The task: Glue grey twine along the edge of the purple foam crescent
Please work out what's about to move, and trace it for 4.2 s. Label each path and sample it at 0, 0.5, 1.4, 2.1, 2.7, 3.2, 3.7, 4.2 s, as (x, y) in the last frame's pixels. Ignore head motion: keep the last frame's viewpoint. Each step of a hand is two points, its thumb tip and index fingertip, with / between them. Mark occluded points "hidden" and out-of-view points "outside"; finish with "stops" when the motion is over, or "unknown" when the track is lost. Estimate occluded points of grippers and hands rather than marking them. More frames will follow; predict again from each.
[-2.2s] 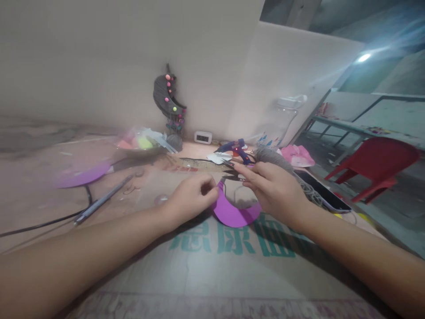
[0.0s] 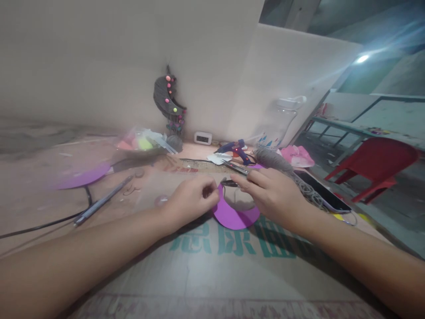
purple foam crescent: (233, 219) (233, 219) (233, 219) (233, 219) (233, 219) (234, 221) (235, 221) (231, 205)
small thread snips: (230, 183) (231, 183) (230, 181) (231, 185) (232, 184) (231, 183) (197, 164) (160, 167)
left hand: (214, 193)/(214, 199) (215, 194)/(213, 200) (215, 192)/(216, 198) (216, 193)/(213, 199) (217, 193)/(213, 199) (217, 194)/(213, 200) (215, 195)/(217, 198) (217, 183)/(216, 190)
right hand: (250, 187)/(233, 180) (249, 188)/(232, 180) (246, 184)/(233, 178) (244, 189)/(233, 182) (246, 188)/(233, 182) (246, 188)/(232, 183) (204, 168)/(195, 160) (204, 154)/(201, 153)

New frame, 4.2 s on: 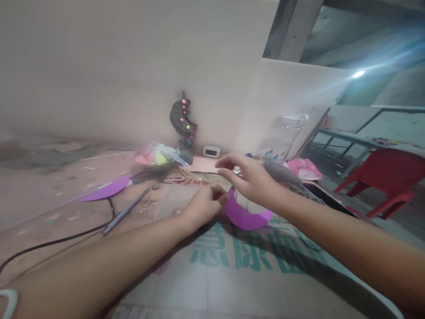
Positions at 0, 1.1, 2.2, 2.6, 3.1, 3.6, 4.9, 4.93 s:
purple foam crescent: (244, 219) (255, 223) (248, 226) (248, 225) (246, 225) (245, 228) (244, 232) (244, 232)
blue hot glue gun: (242, 162) (242, 162) (242, 162) (241, 163) (269, 154) (275, 197) (269, 203) (269, 203)
grey twine strand: hidden (233, 189) (231, 194) (232, 194) (230, 194) (231, 196) stops
left hand: (229, 197)/(228, 204) (240, 197)/(235, 202) (229, 189)/(224, 202) (229, 189)/(222, 202) (228, 188)/(222, 203) (230, 192)/(222, 203) stops
right hand: (220, 171)/(217, 169) (245, 200)/(228, 197) (262, 170)/(261, 168) (241, 169)/(243, 168) (260, 165)/(255, 165) (264, 204)/(263, 205) (260, 208)/(265, 210) (260, 209)/(265, 210)

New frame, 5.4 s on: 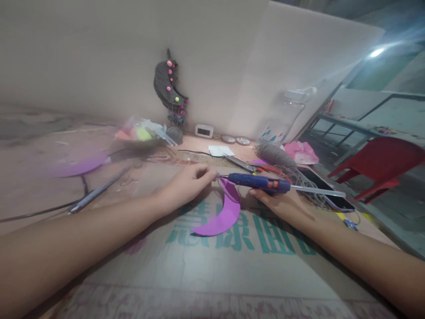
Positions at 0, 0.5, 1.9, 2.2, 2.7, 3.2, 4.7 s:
purple foam crescent: (229, 213) (230, 213) (230, 213) (231, 211) (231, 214) (232, 213) (232, 223)
blue hot glue gun: (260, 183) hidden (260, 181) (267, 167) (241, 134) (238, 141) (238, 141)
grey twine strand: (218, 178) (219, 178) (219, 177) (220, 177) (219, 177) (219, 178) (226, 184)

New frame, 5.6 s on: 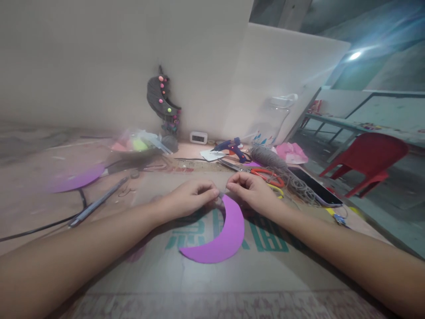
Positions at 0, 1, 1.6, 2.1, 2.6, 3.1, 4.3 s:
purple foam crescent: (231, 237) (233, 218) (231, 217) stops
grey twine strand: (222, 194) (217, 180) stops
left hand: (220, 191)/(214, 204) (216, 179)/(209, 193) (218, 185)/(216, 178) (214, 183)/(212, 180) (216, 184)/(213, 179) (215, 183)/(214, 179) (215, 183)/(215, 176)
right hand: (227, 185)/(231, 189) (236, 178)/(238, 188) (230, 185)/(237, 196) (229, 184)/(235, 196) stops

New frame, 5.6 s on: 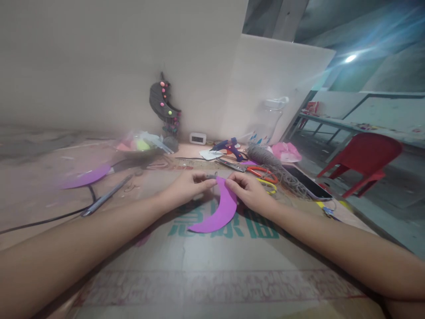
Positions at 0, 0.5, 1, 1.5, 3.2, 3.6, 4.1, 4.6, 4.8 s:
purple foam crescent: (226, 210) (226, 209) (225, 211) (230, 208) hidden (237, 214) (238, 203) (221, 214) (222, 215)
small thread snips: (156, 165) (156, 165) (156, 165) (156, 165) (146, 168) (170, 154) (230, 181) (226, 183) (225, 183)
grey twine strand: (214, 176) (214, 176) (213, 179) (216, 175) hidden (218, 187) (215, 184) stops
left hand: (217, 182)/(214, 190) (216, 182)/(214, 187) (212, 185)/(210, 188) (211, 178)/(214, 175) unknown
right hand: (226, 181)/(231, 190) (225, 180)/(231, 189) (225, 182)/(230, 191) (226, 177)/(233, 187) (166, 170)/(160, 166) (175, 149)/(179, 153) (237, 183)/(227, 174) (236, 185)/(227, 178) (235, 184)/(226, 179)

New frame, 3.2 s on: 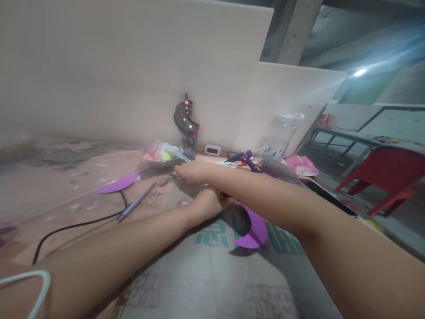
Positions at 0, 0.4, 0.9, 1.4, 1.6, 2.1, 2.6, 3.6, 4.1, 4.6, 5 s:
purple foam crescent: hidden (258, 228) (260, 216) (243, 226) (244, 227) (255, 229) (256, 229) (244, 232) (245, 231) (246, 229) (246, 220)
small thread snips: (170, 177) (195, 166) (251, 193) (248, 196) (246, 195) (247, 196) (246, 196) (254, 181) (192, 176) (177, 198) (177, 198)
grey twine strand: hidden (237, 199) (235, 196) (236, 193) (236, 193) (239, 195) (238, 194) (237, 198) (237, 194) (236, 190) (236, 187)
right hand: (187, 179)/(181, 176) (199, 161)/(201, 164) (258, 195)/(246, 186) (256, 197)/(246, 190) (256, 197)/(246, 191) (256, 198)/(247, 191) (257, 196)/(248, 192) (261, 190)/(250, 180) (199, 181)/(193, 175) (210, 176)/(206, 175) (247, 185)/(249, 193)

